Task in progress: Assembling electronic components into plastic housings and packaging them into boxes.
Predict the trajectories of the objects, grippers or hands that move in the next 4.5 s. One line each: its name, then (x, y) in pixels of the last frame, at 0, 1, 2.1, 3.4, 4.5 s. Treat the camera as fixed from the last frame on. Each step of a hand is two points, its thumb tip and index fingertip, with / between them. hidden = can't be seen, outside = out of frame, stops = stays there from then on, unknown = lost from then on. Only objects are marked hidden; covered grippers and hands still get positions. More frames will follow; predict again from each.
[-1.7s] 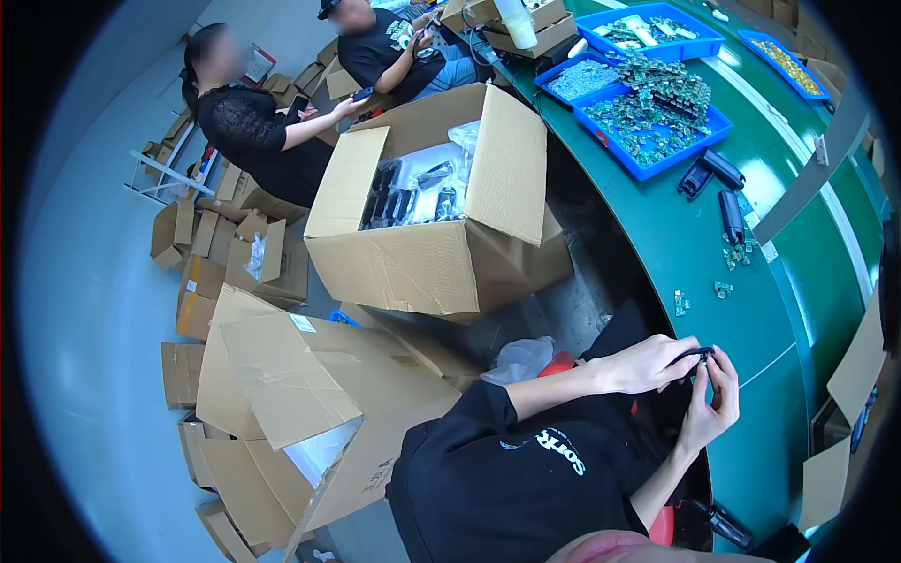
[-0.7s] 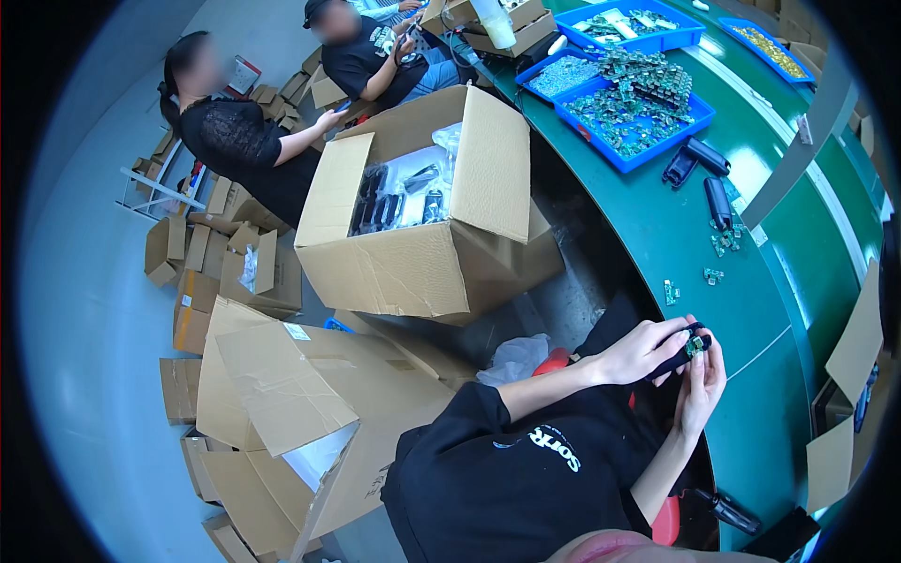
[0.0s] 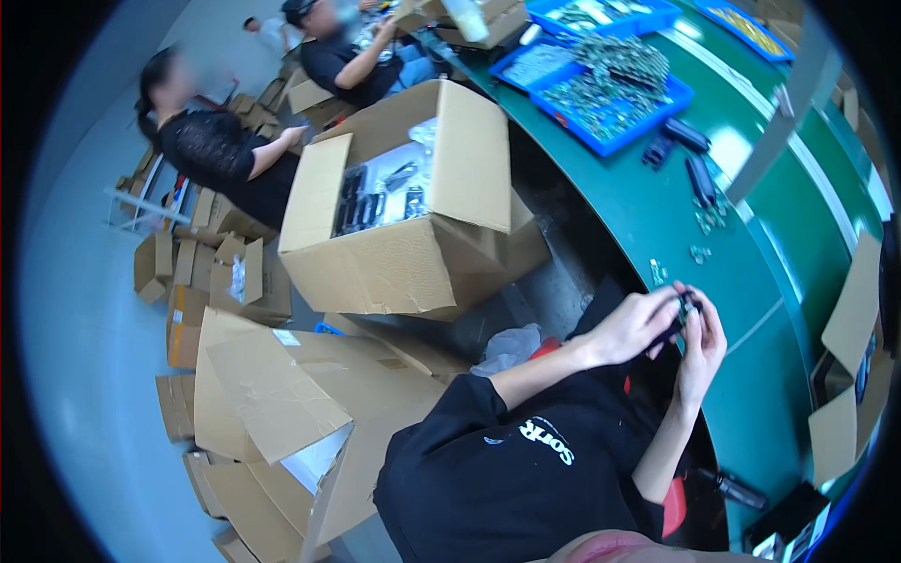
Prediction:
dark blue plastic housing: (672, 322) (663, 306) (722, 279) stops
dark blue plastic housing: (659, 148) (659, 148) (659, 148) (574, 229) (636, 317)
small green circuit board: (687, 305) (679, 287) (736, 264) stops
small green circuit board: (700, 253) (700, 253) (700, 253) (670, 271) (691, 334)
left hand: (673, 301)/(684, 297) (662, 277)/(676, 292) (657, 174)/(649, 156) (555, 191)/(580, 181) (643, 300)/(665, 288)
right hand: (690, 308)/(690, 285) (682, 306)/(684, 263) (733, 273)/(743, 255) (674, 279)/(675, 265) (690, 334)/(689, 329)

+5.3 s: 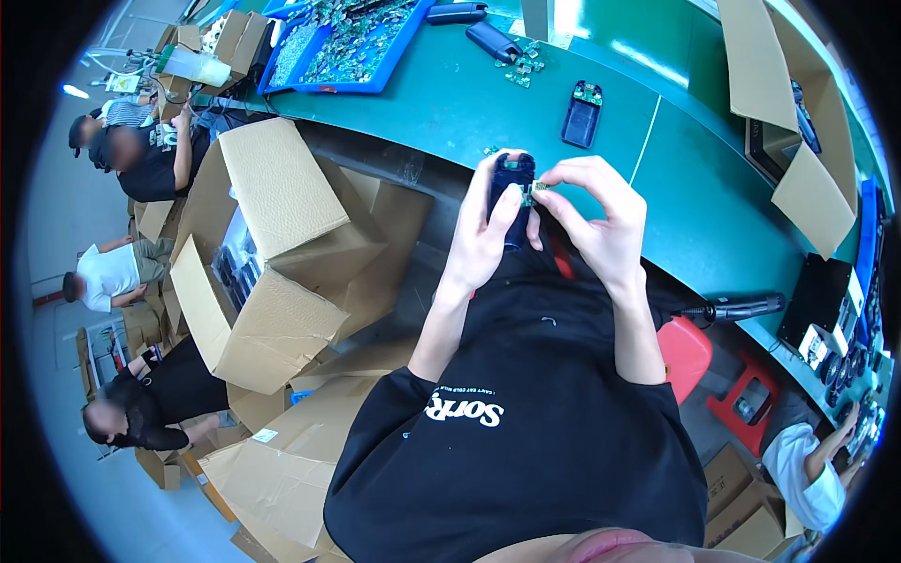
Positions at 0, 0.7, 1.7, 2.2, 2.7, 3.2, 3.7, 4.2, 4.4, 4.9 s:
dark blue plastic housing: (511, 200) (511, 202) (526, 207) (542, 205) (554, 214) (558, 219) (554, 230) (570, 238) (542, 234) (532, 225)
small green circuit board: (529, 190) (516, 180) (534, 175) (546, 169) (560, 177) (564, 182) (558, 190) (576, 205) (544, 199) (535, 194)
left hand: (516, 186)/(520, 161) (513, 190)/(524, 170) (510, 179)/(531, 162) (521, 181)/(544, 171) (540, 188)/(563, 181) (533, 195)/(559, 194) (528, 209)/(556, 197) (550, 213)/(579, 208) (514, 199)/(561, 206) (507, 188)/(550, 191)
right hand: (543, 197)/(547, 179) (533, 190)/(540, 176) (540, 192)/(531, 152) (552, 184)/(543, 152) (568, 183)/(559, 160) (569, 181)/(557, 160) (557, 197)/(546, 176) (574, 206)/(562, 189) (555, 198)/(538, 179) (553, 204)/(544, 170)

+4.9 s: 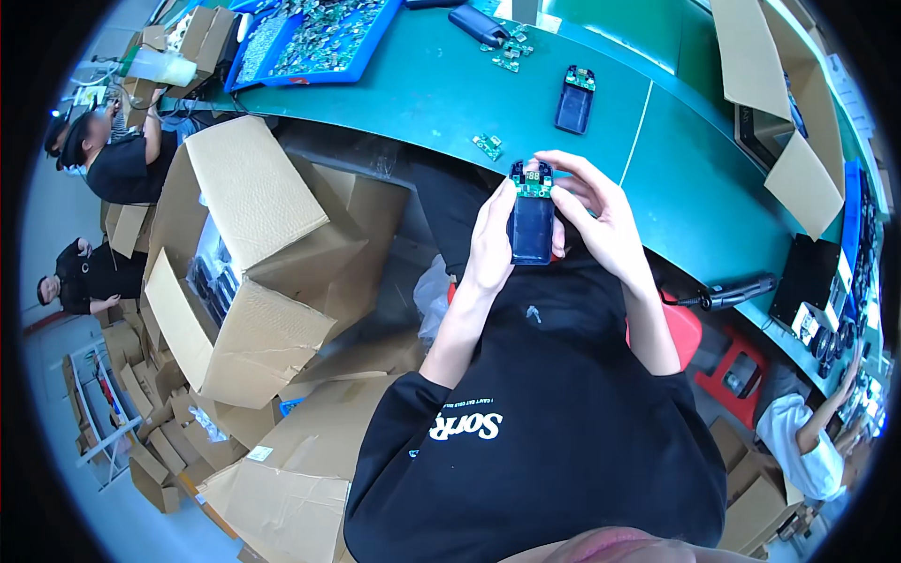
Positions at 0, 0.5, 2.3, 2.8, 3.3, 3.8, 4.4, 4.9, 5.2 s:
dark blue plastic housing: (531, 215) (557, 198) (623, 105) stops
dark blue plastic housing: (477, 24) (477, 24) (476, 173) (496, 180) (506, 174) (532, 199) (533, 202) (541, 203) (543, 202)
small green circuit board: (532, 183) (554, 165) (631, 84) stops
small green circuit board: (489, 145) (489, 145) (503, 161) (533, 172) (569, 192) (543, 178) stops
left hand: (504, 178)/(548, 180) (527, 155)/(572, 160) (495, 170)/(483, 150) (530, 186)/(513, 155) (533, 184)/(515, 142) (549, 209)/(540, 157) (548, 202)/(544, 162) (547, 191)/(555, 164) (546, 189)/(555, 167)
right hand: (554, 193)/(542, 157) (555, 228)/(563, 140) (508, 168)/(504, 146) (542, 192)/(539, 165) (564, 203)/(574, 180) (555, 185)/(566, 169) (558, 181)/(567, 169) (564, 180)/(574, 168) (565, 183)/(575, 171)

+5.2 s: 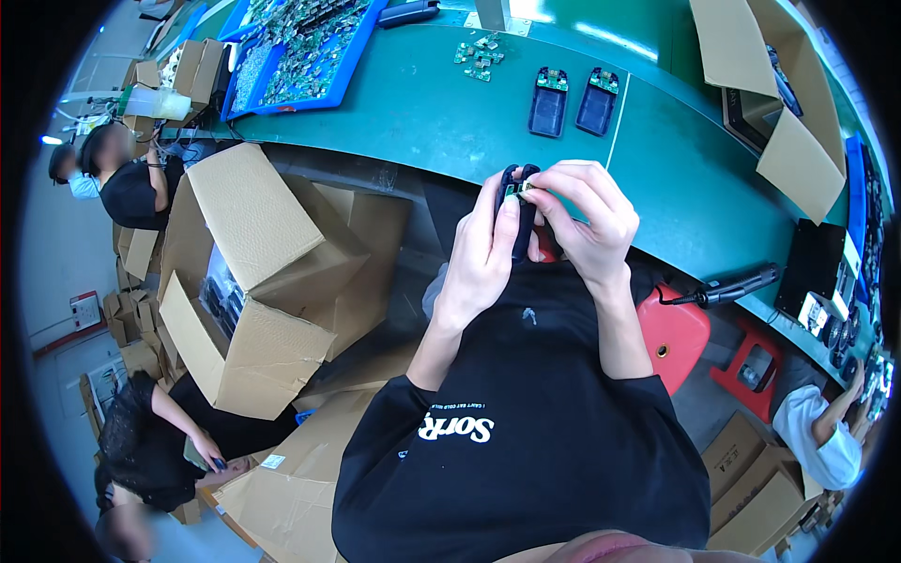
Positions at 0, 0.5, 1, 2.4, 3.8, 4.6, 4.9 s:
dark blue plastic housing: (518, 211) (517, 212) (517, 212) (580, 194) (640, 128) stops
dark blue plastic housing: (408, 13) (408, 13) (408, 13) (408, 13) (419, 74) (448, 159) (481, 177)
small green circuit board: (518, 190) (519, 192) (520, 193) (587, 164) (645, 105) stops
small green circuit board: hidden hidden hidden hidden (481, 90) (504, 122) (532, 154)
left hand: (514, 199)/(526, 175) (516, 203)/(524, 180) (514, 204)/(523, 183) (567, 163)/(590, 165) (436, 86)/(410, 63) (446, 137)/(452, 121) (485, 163)/(485, 130)
right hand: (534, 191)/(541, 178) (531, 192)/(541, 180) (532, 197)/(544, 187) (587, 180)/(586, 136) (482, 99)/(476, 77) (505, 120)/(506, 108) (539, 150)/(539, 134)

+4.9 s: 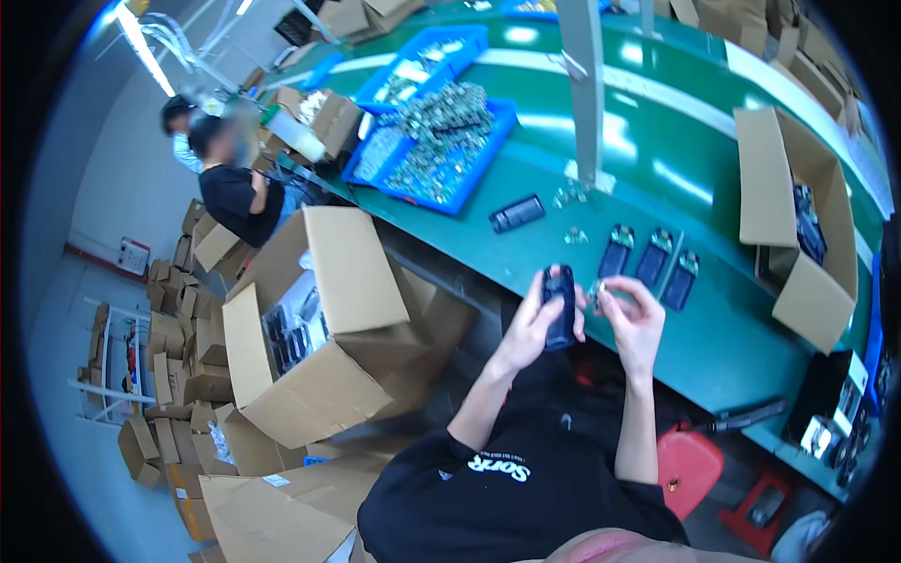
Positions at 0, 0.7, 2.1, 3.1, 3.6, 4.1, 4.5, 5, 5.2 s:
dark blue plastic housing: (558, 305) (584, 329) (606, 331) (640, 336) (641, 347) (645, 346) (647, 344) (703, 302) (699, 293)
small green circuit board: (595, 294) (589, 308) (614, 309) (649, 314) (652, 325) (656, 324) (656, 323) (715, 284) (709, 278)
left hand: (560, 295)/(565, 269) (586, 326)/(594, 289) (600, 301)/(621, 296) (631, 301)/(657, 302) (638, 315)/(663, 320) (640, 311)/(665, 331) (643, 306)/(668, 320) (538, 225)/(525, 203) (512, 216)/(499, 193)
right hand: (601, 292)/(603, 279) (600, 314)/(603, 299) (623, 322)/(623, 288) (638, 343)/(657, 292) (657, 341)/(656, 302) (643, 357)/(670, 297) (621, 381)/(659, 297) (687, 324)/(721, 257) (686, 315)/(717, 251)

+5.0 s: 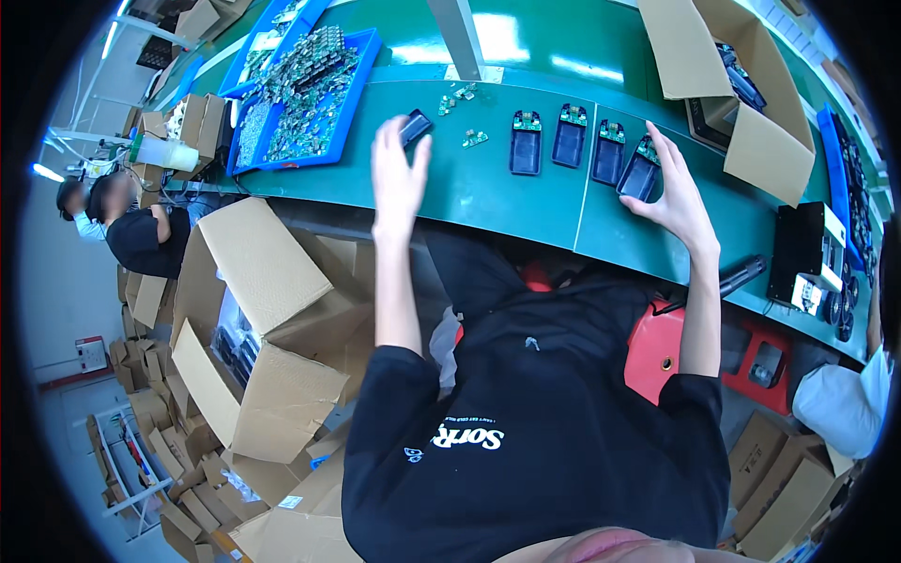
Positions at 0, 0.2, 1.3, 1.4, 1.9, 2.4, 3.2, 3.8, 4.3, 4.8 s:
dark blue plastic housing: (641, 170) (634, 163) (636, 150) stops
dark blue plastic housing: (412, 129) (401, 132) (409, 250) (429, 257) (473, 227) (507, 233) (527, 241) (534, 240) (528, 234) (508, 233)
small green circuit board: (649, 149) (641, 145) (638, 128) stops
small green circuit board: (474, 138) (474, 138) (471, 136) (470, 139) (486, 215) (520, 213) (519, 215) (525, 215) (525, 214) (509, 209)
left hand: (430, 141)/(410, 122) (403, 141)/(382, 123) (407, 244)/(412, 234) (429, 245)/(436, 235) (488, 221)/(485, 197) (515, 231)/(511, 196) (512, 225)/(529, 206) (514, 224)/(529, 207) (508, 214)/(531, 202) (487, 209)/(517, 202)
right hand: (629, 199)/(648, 121) (625, 191)/(642, 116) (471, 137)/(469, 123) (472, 135)/(473, 126) (507, 214)/(503, 198) (532, 218)/(532, 202) (534, 221)/(534, 206) (539, 226)/(538, 208) (544, 226)/(528, 189) (519, 232)/(509, 184)

